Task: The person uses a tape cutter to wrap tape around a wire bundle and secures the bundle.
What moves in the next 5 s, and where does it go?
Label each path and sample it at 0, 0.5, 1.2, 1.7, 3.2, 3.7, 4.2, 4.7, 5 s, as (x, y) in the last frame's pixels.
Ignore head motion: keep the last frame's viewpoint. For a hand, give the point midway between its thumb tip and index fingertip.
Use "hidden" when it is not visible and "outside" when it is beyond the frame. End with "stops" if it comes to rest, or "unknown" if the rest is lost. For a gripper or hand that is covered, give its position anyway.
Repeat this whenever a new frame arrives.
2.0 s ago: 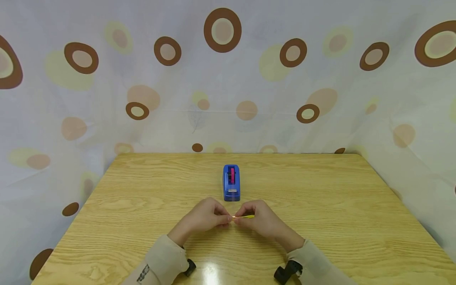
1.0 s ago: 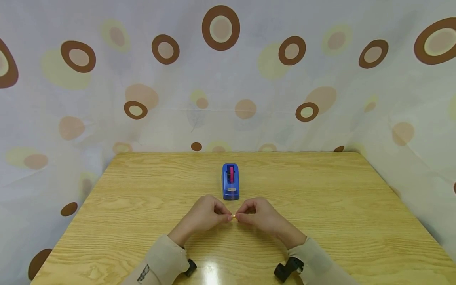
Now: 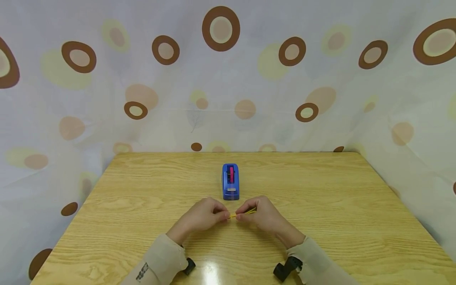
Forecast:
right hand: (241, 213) (241, 207) (242, 210) (243, 208) (241, 205) stops

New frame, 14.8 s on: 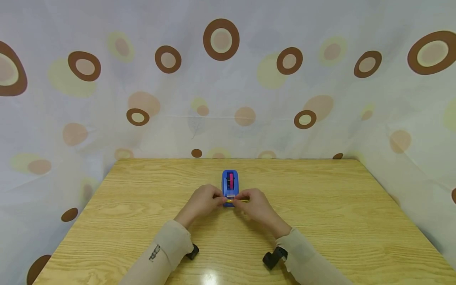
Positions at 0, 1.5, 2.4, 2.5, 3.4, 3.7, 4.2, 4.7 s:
yellow wire bundle: (230, 200) (230, 200) (228, 201) (229, 201) (227, 202) (227, 203) stops

